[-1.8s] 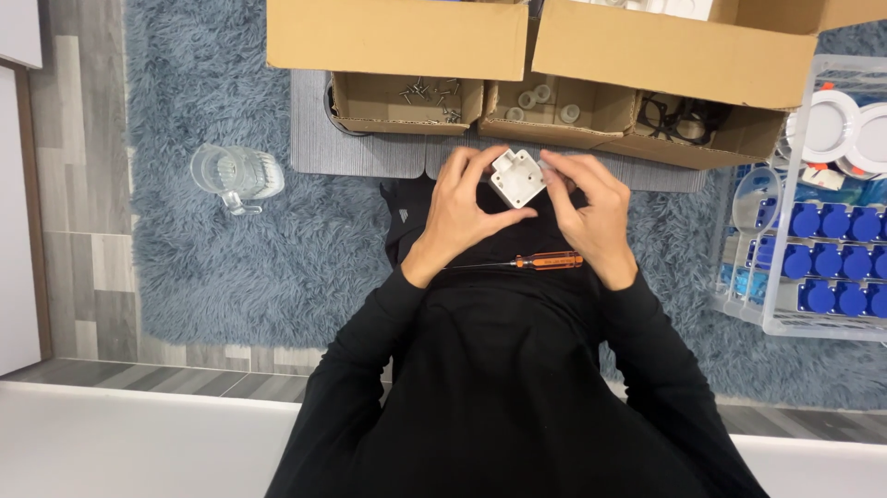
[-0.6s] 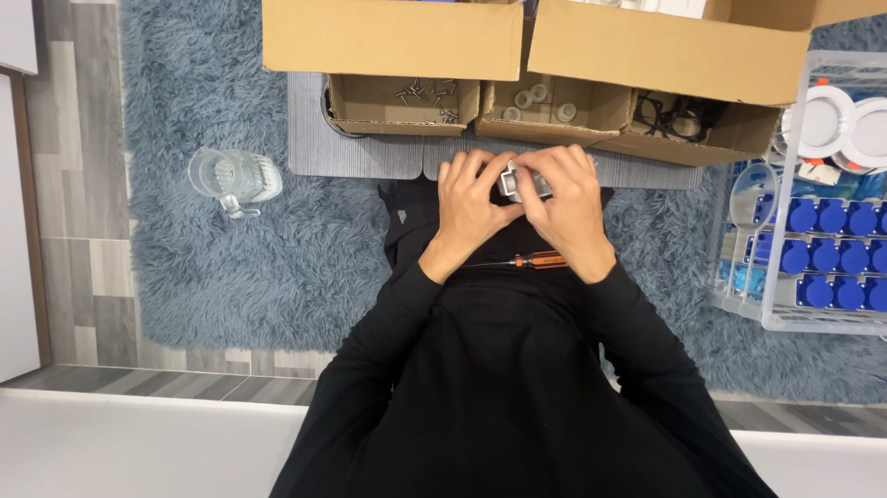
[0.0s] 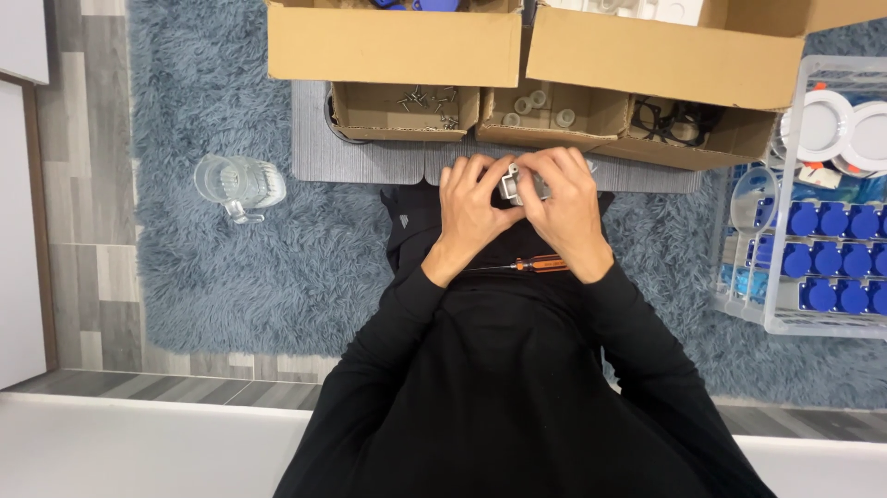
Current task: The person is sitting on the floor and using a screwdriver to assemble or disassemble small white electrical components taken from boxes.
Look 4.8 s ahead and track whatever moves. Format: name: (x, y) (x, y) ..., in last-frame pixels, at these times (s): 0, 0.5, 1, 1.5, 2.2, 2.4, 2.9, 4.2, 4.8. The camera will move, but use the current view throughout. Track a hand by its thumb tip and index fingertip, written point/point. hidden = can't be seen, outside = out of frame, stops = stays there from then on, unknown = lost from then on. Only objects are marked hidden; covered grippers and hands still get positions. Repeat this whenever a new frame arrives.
white plastic socket housing: (516, 185) (516, 184) (516, 184) (516, 184) (516, 185) (516, 186) (517, 184) (520, 209) (527, 180)
left hand: (540, 198)/(514, 159) (541, 197)/(515, 158) (540, 196)/(514, 157) (539, 197)/(514, 160) (538, 197)/(515, 157) (537, 197)/(516, 158) (538, 197)/(518, 158) (541, 249)/(524, 178) (537, 208)/(518, 153)
right hand: (524, 166)/(516, 164) (523, 167)/(517, 163) (522, 168)/(515, 163) (523, 170)/(515, 164) (523, 169)/(517, 164) (524, 172)/(516, 168) (527, 172)/(517, 169) (554, 181)/(549, 166) (563, 185)/(557, 179)

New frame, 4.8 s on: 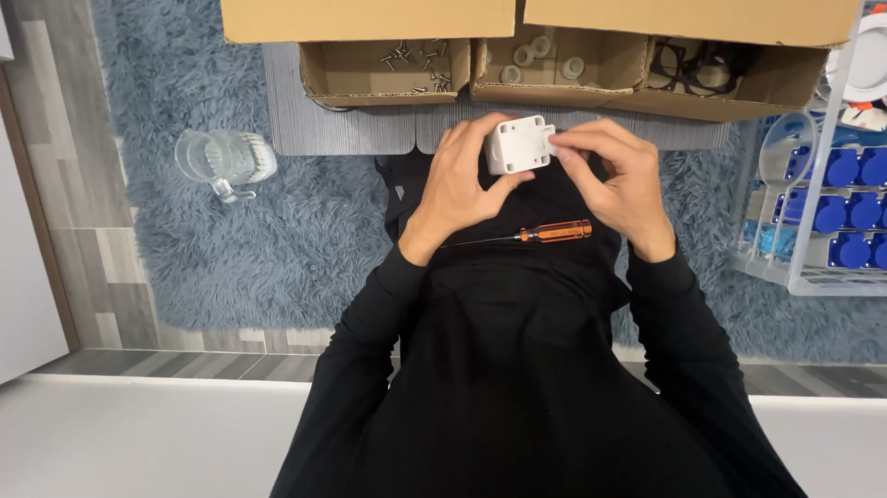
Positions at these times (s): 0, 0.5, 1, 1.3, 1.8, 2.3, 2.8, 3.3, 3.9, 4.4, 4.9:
right hand: (559, 149)/(552, 142) (544, 149)/(536, 150) (540, 147)/(532, 149) (540, 148)/(531, 148) (541, 150)/(530, 153) (541, 153)/(532, 155) (540, 155)/(534, 158) (539, 154)/(533, 152) (525, 134)/(517, 134) (524, 132)/(518, 131) (534, 124)/(527, 119)

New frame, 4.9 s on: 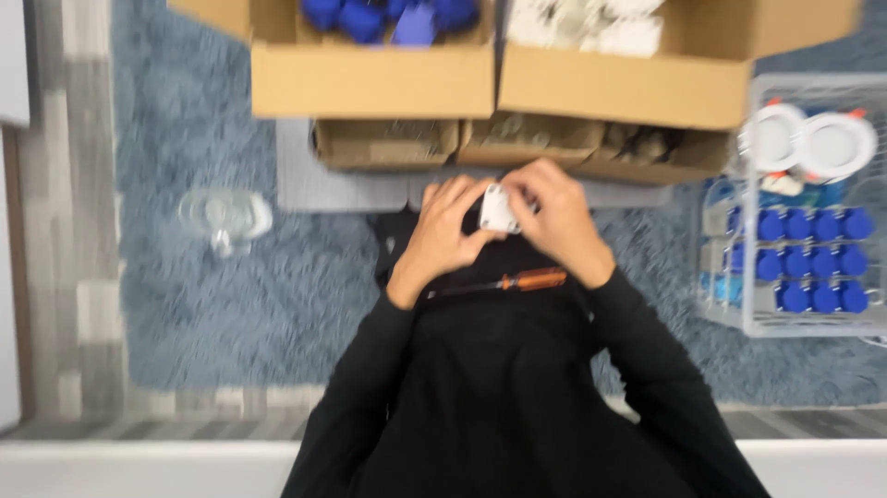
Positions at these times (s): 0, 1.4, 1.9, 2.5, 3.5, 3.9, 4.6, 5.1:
white plastic socket housing: (502, 209) (501, 204) (503, 202) (486, 223) (514, 208) (531, 182) outside outside
left hand: (504, 239)/(496, 182) (509, 237)/(496, 180) (508, 237)/(496, 180) (502, 246)/(495, 179) (505, 246)/(504, 222) (504, 219)/(491, 194) (499, 206)/(496, 195) (508, 205)/(510, 195)
right hand: (512, 187)/(506, 183) (507, 188)/(503, 186) (537, 189)/(533, 186) (542, 201)/(537, 191) (547, 225)/(545, 169) (539, 226)/(557, 169) outside outside

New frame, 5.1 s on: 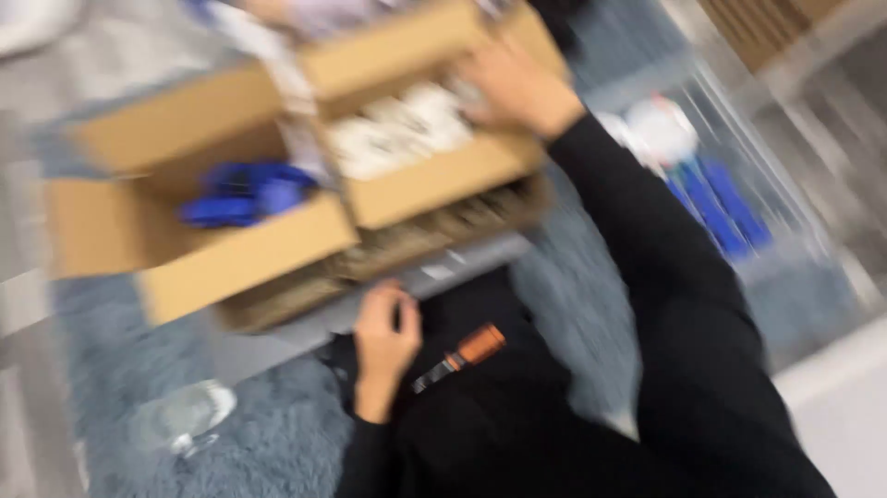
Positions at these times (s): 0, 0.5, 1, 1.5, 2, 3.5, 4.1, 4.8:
white plastic socket housing: (467, 94) (441, 86) stops
white socket with blue cap: (723, 230) (723, 230) (622, 243) (482, 262) (392, 299) (398, 296) stops
left hand: (409, 299)/(405, 292) (430, 287)/(427, 285) (426, 307)/(424, 304) (397, 328)/(384, 292) (371, 318)/(368, 303) (369, 314)/(365, 297) (358, 321)/(377, 303) (354, 320)/(378, 305)
right hand: (469, 100)/(462, 61) (749, 200)/(771, 182) (710, 232)/(731, 222) (494, 295)/(488, 246) (388, 324)/(376, 290) (394, 315)/(386, 281) stops

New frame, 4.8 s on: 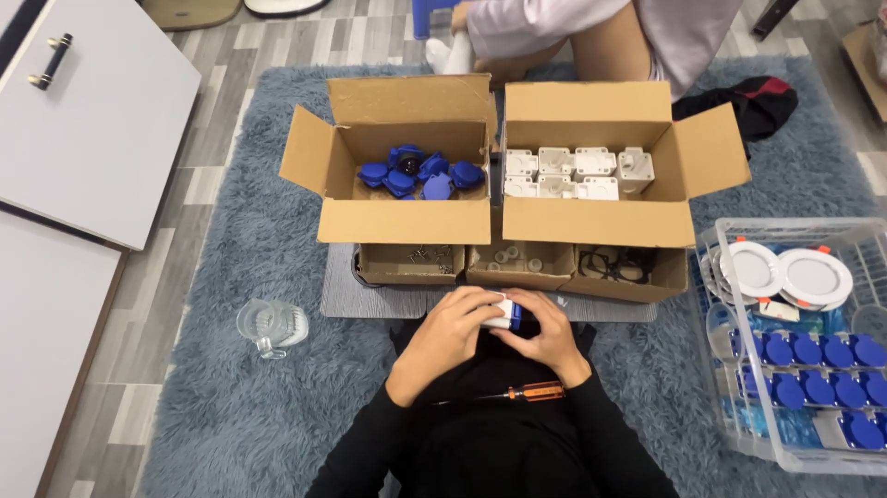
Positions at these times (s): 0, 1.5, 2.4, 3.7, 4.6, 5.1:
orange-handled screwdriver: (517, 394) (517, 394) (522, 394) (613, 344) (607, 340) (609, 336)
left hand: (476, 314)/(505, 313) (512, 325)/(509, 299) stops
right hand: (494, 328)/(508, 296) (505, 325)/(507, 290) (535, 407)/(529, 384) (650, 353)/(649, 343) (638, 356)/(635, 335) (631, 349)/(641, 331)

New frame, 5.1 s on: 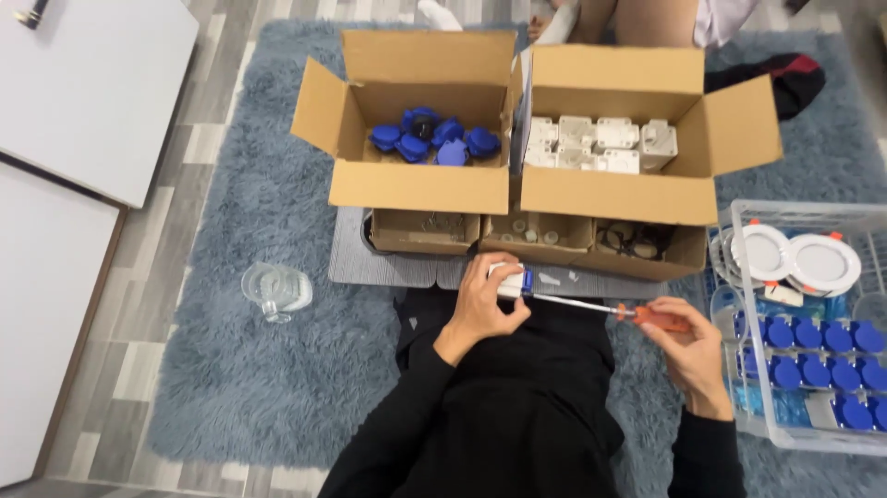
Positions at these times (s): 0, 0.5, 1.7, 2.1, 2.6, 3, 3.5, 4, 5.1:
left hand: (520, 298)/(522, 271) (519, 294)/(515, 265) (520, 292)/(516, 264) (518, 294)/(513, 265) (514, 295)/(508, 267) stops
right hand: (642, 325)/(653, 308) (650, 324)/(655, 307) (664, 306)/(649, 299) (658, 321)/(656, 300) (664, 325)/(669, 309) (666, 312)/(666, 300) (670, 315)/(673, 286) (677, 311)/(676, 295) (673, 310)/(663, 302)

